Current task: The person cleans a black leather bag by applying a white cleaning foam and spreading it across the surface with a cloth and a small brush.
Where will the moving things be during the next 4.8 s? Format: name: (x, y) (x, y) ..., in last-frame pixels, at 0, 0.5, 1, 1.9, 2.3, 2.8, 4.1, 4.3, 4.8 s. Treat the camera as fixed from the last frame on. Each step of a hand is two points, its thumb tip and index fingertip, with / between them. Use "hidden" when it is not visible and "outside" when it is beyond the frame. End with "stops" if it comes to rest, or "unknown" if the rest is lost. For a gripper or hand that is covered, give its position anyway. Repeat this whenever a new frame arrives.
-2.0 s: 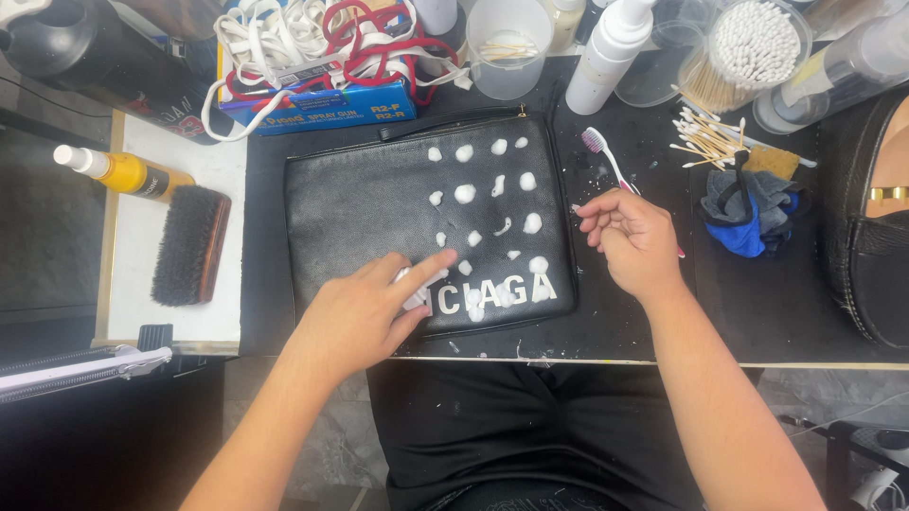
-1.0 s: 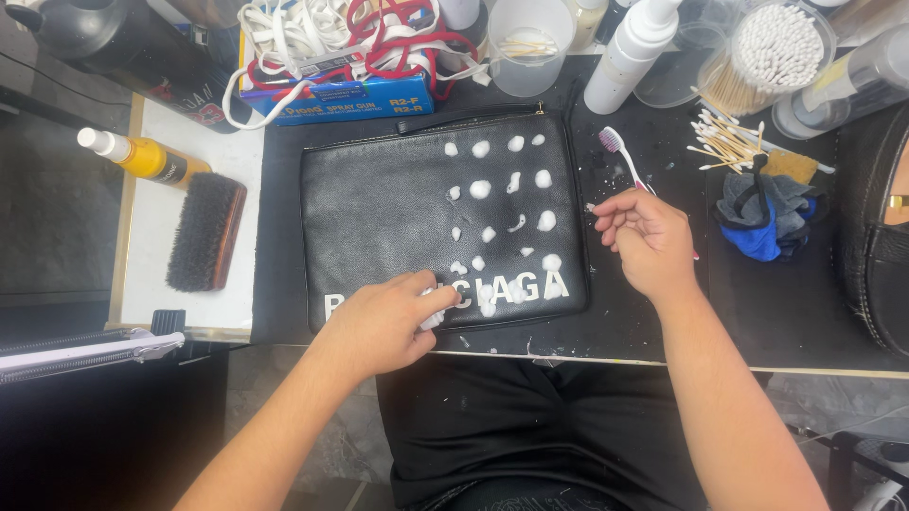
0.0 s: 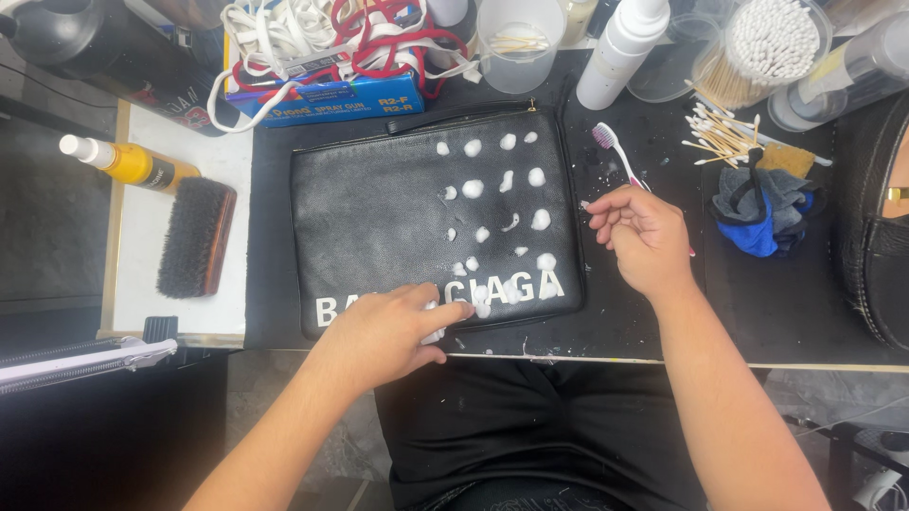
small clear foam pump bottle with white top: (432, 322) (455, 253) (545, 215) (536, 226) (523, 238) (515, 242) (477, 212) (470, 213) (478, 196)
left hand: (438, 360)/(467, 308) (466, 289)/(461, 202) (566, 246)/(455, 134) (386, 201)/(385, 196) (385, 204)/(385, 201) stops
right hand: (619, 228)/(595, 211) (617, 225)/(600, 206) (546, 264)/(551, 167) (561, 259)/(490, 208) (533, 272)/(484, 239) (524, 275)/(470, 240) (492, 239)/(438, 206) (487, 243)/(429, 212) (489, 228)/(427, 185)

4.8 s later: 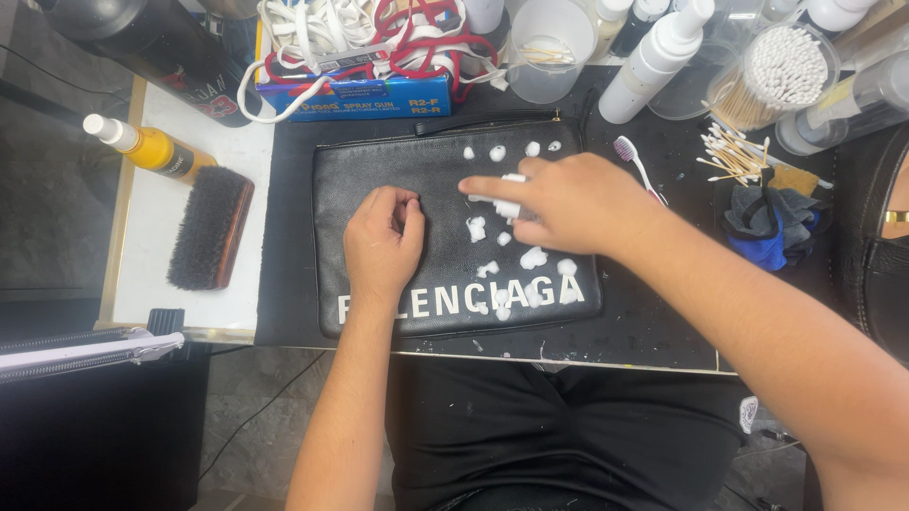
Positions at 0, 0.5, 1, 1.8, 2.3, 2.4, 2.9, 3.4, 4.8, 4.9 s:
small clear foam pump bottle with white top: (513, 199) (494, 179) (489, 168) (502, 159) (511, 269) (507, 278) (498, 284) (498, 282) (697, 168) (714, 161)
right hand: (521, 231)/(464, 186) (504, 203)/(464, 164) (499, 191)/(464, 153) (509, 191)/(452, 142) (531, 295)/(457, 267) (528, 306)/(459, 284) (517, 311)/(462, 287) (518, 311)/(461, 287) (676, 185)/(758, 91) (690, 173)/(778, 83)

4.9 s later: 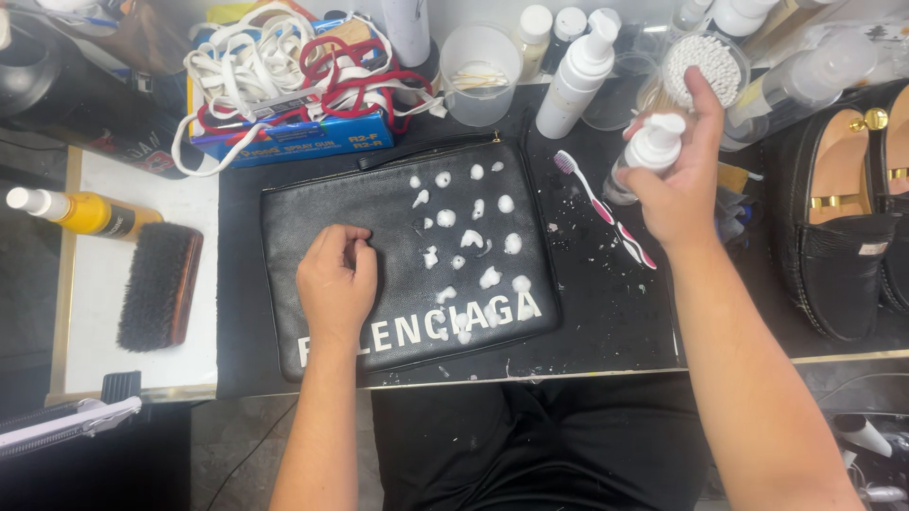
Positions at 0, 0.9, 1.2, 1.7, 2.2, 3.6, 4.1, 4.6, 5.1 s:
small clear foam pump bottle with white top: (642, 162) (641, 135) stops
pink and white toothbrush: (605, 210) (605, 210) (613, 209) (569, 252) (581, 250) (571, 228) (565, 179) (568, 187) (567, 196)
left hand: (361, 239)/(364, 235) (359, 239)/(363, 235) (358, 240)/(358, 229) (348, 240)/(291, 205) (325, 230)/(273, 195) (396, 201)/(401, 176) (389, 182)/(398, 149) (390, 180)/(399, 162) (392, 181)/(399, 162)
right hand: (626, 173)/(692, 81) (626, 221)/(675, 179) (616, 236)/(632, 215) (586, 264)/(576, 244) (594, 258)/(591, 243) (576, 234)/(575, 220) (571, 186)/(574, 173) (568, 196)/(571, 182) (576, 205)/(574, 188)

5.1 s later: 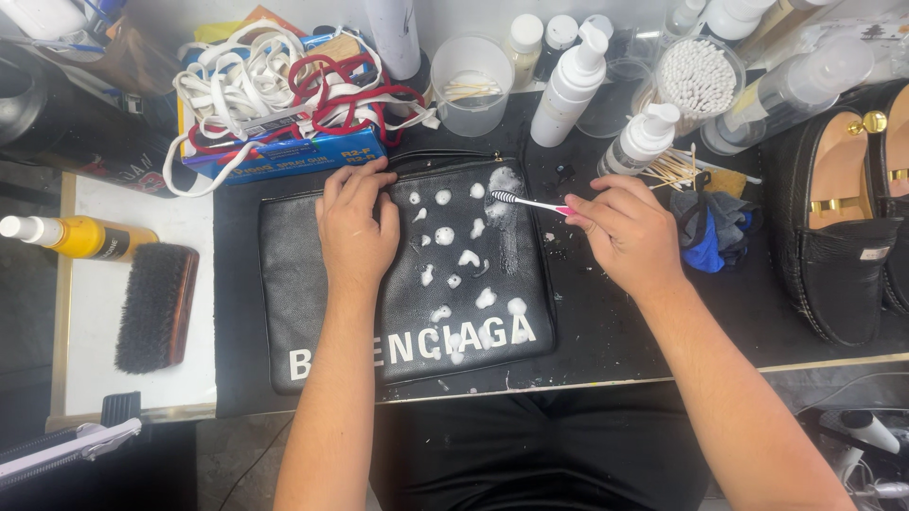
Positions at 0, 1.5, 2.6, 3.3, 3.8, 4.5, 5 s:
pink and white toothbrush: (562, 210) (567, 229) (599, 329) (611, 332) (597, 300) (563, 196) (561, 217)
right hand: (573, 217)/(570, 201) (573, 240)/(574, 231) (614, 338)/(604, 319) (622, 339)/(614, 320) (608, 307)/(600, 291) (563, 203)/(571, 195) (567, 223)/(573, 212)

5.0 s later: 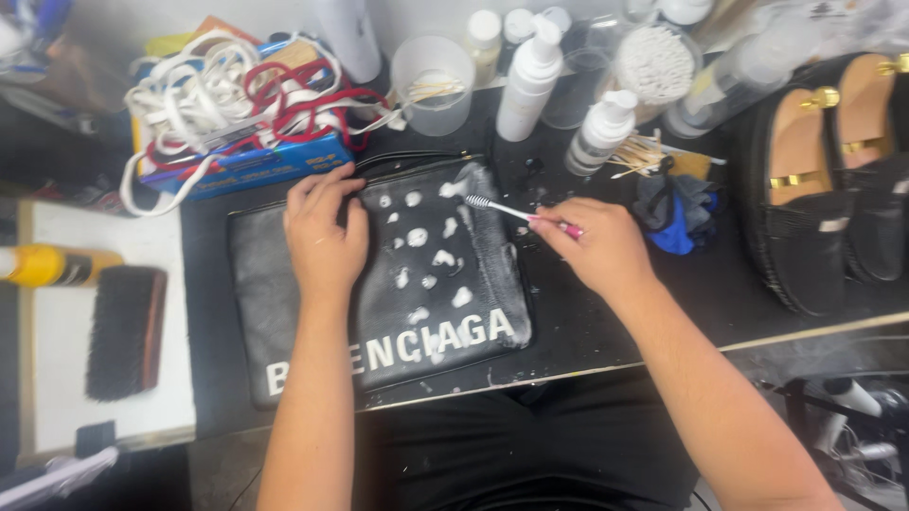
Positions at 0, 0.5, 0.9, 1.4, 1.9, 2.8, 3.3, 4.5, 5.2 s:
pink and white toothbrush: (531, 217) (535, 204) (512, 194) (513, 194) (530, 191) (535, 287) (543, 333) (544, 306) (486, 214)
right hand: (537, 222)/(543, 211) (530, 215)/(534, 205) (536, 207)/(516, 191) (525, 202)/(516, 187) (534, 204)/(531, 186) (548, 295)/(536, 282) (559, 338)/(534, 326) (556, 316)/(541, 303) (497, 226)/(487, 212)

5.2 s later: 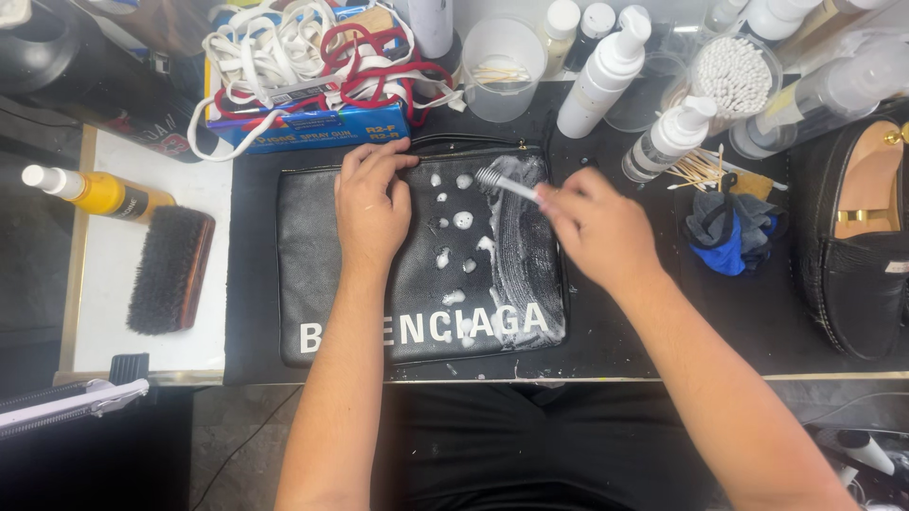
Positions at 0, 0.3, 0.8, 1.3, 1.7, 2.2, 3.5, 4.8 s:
pink and white toothbrush: (537, 196) (543, 199) (531, 235) (541, 276) (526, 295) (554, 318) (533, 225) (498, 189)
left hand: (398, 179)/(412, 163) (397, 180)/(410, 162) (398, 181)/(411, 161) (396, 182)/(409, 162) (395, 182)/(407, 164) (394, 183)/(407, 165) (391, 182)/(407, 162) (377, 175)/(392, 162)
right hand: (546, 210)/(539, 193) (555, 210)/(548, 195) (548, 248)/(533, 235) (550, 285)/(536, 273) (546, 303)/(531, 290) (566, 330)/(549, 311) (541, 236)/(538, 221) (503, 199)/(504, 186)

